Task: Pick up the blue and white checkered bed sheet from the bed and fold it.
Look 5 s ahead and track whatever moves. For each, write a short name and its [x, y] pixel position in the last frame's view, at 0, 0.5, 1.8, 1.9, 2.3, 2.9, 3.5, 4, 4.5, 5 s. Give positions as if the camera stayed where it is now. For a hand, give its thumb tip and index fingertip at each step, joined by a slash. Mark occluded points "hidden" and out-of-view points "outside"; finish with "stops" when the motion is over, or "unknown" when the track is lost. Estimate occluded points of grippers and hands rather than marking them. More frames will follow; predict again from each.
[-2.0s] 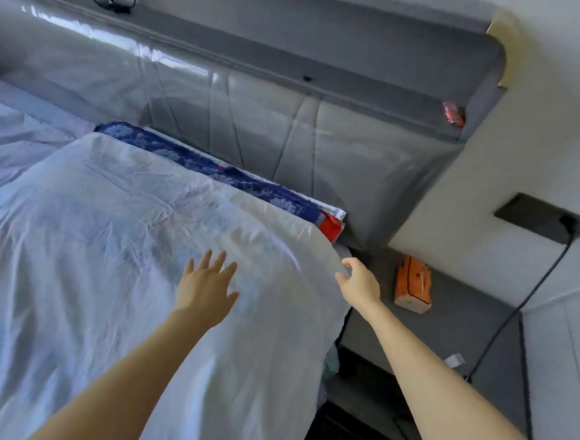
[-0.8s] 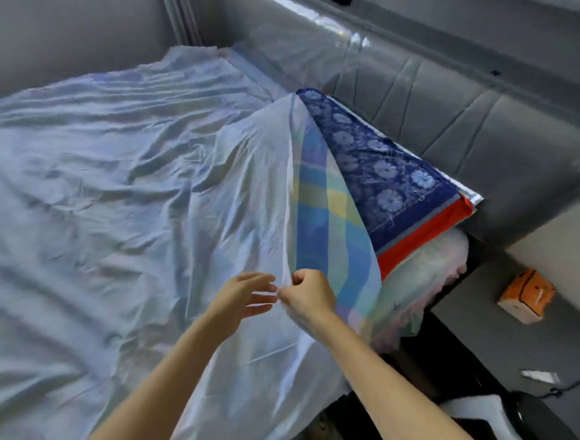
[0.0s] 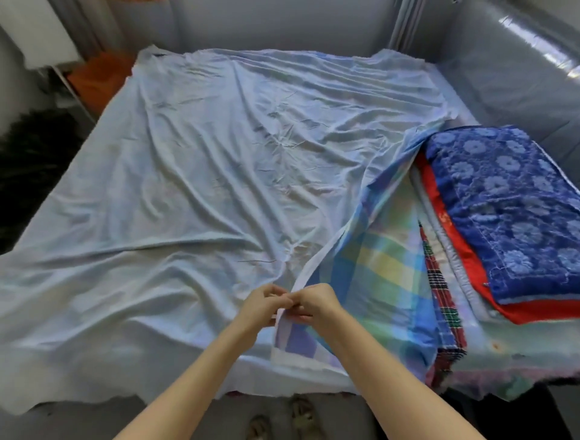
blue and white checkered bed sheet: [245, 191] [240, 194] [49, 222] [32, 234] outside outside [18, 272] outside outside outside
left hand: [298, 308]/[291, 300] [258, 315]/[258, 323] outside outside outside outside outside outside outside outside
right hand: [284, 306]/[288, 302] [289, 293]/[290, 287] outside outside outside outside outside outside outside outside

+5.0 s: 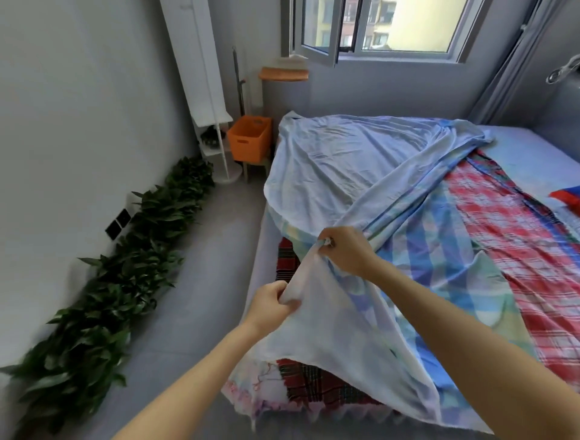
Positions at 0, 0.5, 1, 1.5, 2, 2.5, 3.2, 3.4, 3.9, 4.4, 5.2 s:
blue and white checkered bed sheet: [381, 213] [364, 211] [360, 215] [373, 213] [380, 218] [410, 201] [425, 206] [423, 198] [423, 210] [418, 206] [356, 216]
left hand: [300, 297]/[285, 306] [299, 261]/[286, 259] [275, 242]/[275, 245] [296, 250]/[300, 261] [293, 244]/[287, 243] [325, 174]/[315, 167] [361, 101]/[353, 94] [362, 84]/[356, 75] [369, 71]/[368, 68] [371, 73]/[372, 69] [248, 277]/[237, 254]
right hand: [323, 241]/[319, 240] [362, 190]/[368, 184] [397, 126]/[396, 112] [286, 260]/[286, 261] [320, 308]/[333, 301] [358, 262]/[378, 262] [410, 264]/[409, 267] [461, 256]/[450, 253] [390, 245]/[395, 252] [371, 255]/[389, 251] [341, 289]/[336, 279]

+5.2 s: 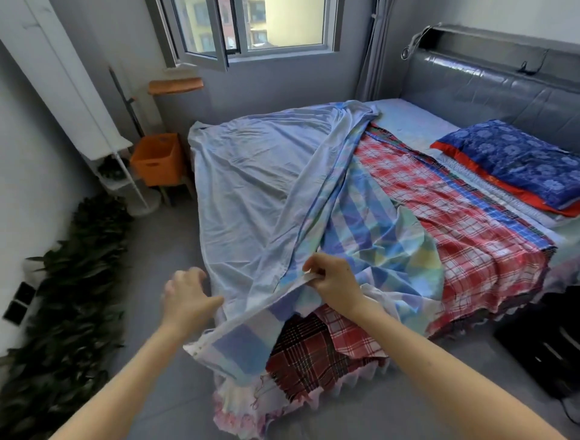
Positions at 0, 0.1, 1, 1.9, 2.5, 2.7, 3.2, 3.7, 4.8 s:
blue and white checkered bed sheet: [304, 209] [303, 208] [357, 192] [368, 184] [367, 179] [362, 178] [367, 189] [388, 186] [382, 221]
left hand: [220, 302]/[198, 284] [291, 308]/[282, 273] [321, 180]/[329, 173] [382, 115]/[381, 118] [397, 82]/[406, 85] [385, 80]/[392, 84] [296, 171]/[303, 169] [360, 313]/[360, 307] [514, 322]/[485, 304]
right hand: [312, 278]/[305, 271] [307, 280]/[298, 273] [395, 259]/[394, 246] [403, 249]/[401, 256] [376, 248]/[388, 236] [403, 251]/[409, 240] [538, 153]/[523, 152] [537, 228]/[523, 229] [524, 290]/[511, 293]

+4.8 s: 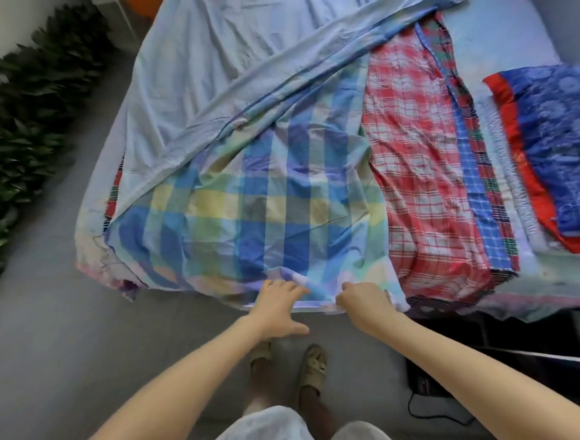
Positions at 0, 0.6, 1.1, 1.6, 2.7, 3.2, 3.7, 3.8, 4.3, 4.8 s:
blue and white checkered bed sheet: [254, 145] [274, 155] [288, 169] [278, 157] [179, 102] [178, 88] [192, 86] [180, 88] [178, 106] [180, 102]
left hand: [307, 326]/[307, 293] [337, 328]/[330, 328] [352, 344]/[332, 347] [312, 294]/[309, 300] outside outside [109, 141]/[105, 136] [125, 149]/[119, 145] [126, 146]/[118, 148] [110, 145]/[101, 149]
right hand: [354, 301]/[345, 296] [441, 334]/[434, 336] [430, 345]/[435, 350] [427, 320]/[422, 324] [130, 200]/[123, 199] [140, 188]/[136, 186] [155, 176]/[150, 174] [157, 176]/[154, 176] [150, 180]/[152, 182] [133, 167]/[136, 167]

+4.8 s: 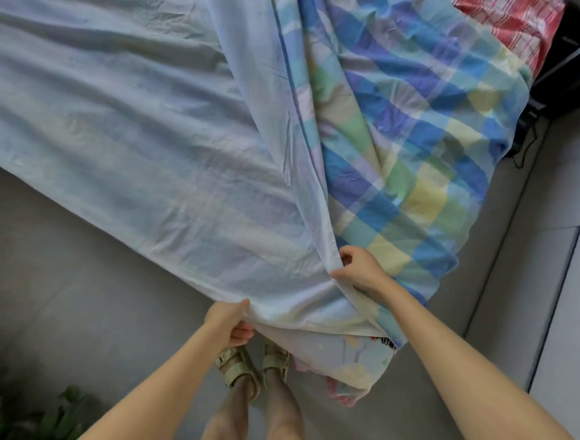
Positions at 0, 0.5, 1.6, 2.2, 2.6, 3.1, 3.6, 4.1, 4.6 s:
blue and white checkered bed sheet: [281, 145] [275, 128] [233, 99] [135, 34] outside outside outside outside outside
left hand: [247, 303]/[247, 319] [271, 169]/[260, 185] [142, 192]/[146, 200] [24, 99]/[30, 108] outside outside outside outside outside
right hand: [331, 274]/[337, 269] [275, 246]/[273, 241] [231, 230]/[227, 238] [170, 79]/[174, 87] [4, 151]/[4, 150] [65, 17]/[97, 42] outside outside outside

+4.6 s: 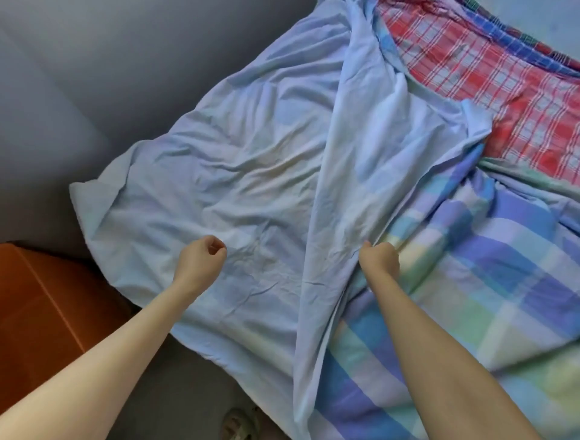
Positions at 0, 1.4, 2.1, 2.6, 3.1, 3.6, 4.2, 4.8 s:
blue and white checkered bed sheet: [362, 227] [293, 185] [196, 104] [204, 98] [246, 117] outside hidden hidden
left hand: [222, 249]/[225, 252] [102, 190]/[63, 183] [100, 177]/[102, 193] [146, 182]/[152, 179] [179, 177]/[179, 179] outside outside outside
right hand: [369, 243]/[376, 251] [342, 160]/[336, 162] [169, 142]/[163, 141] [187, 136]/[187, 135] [201, 140]/[211, 150] outside outside outside

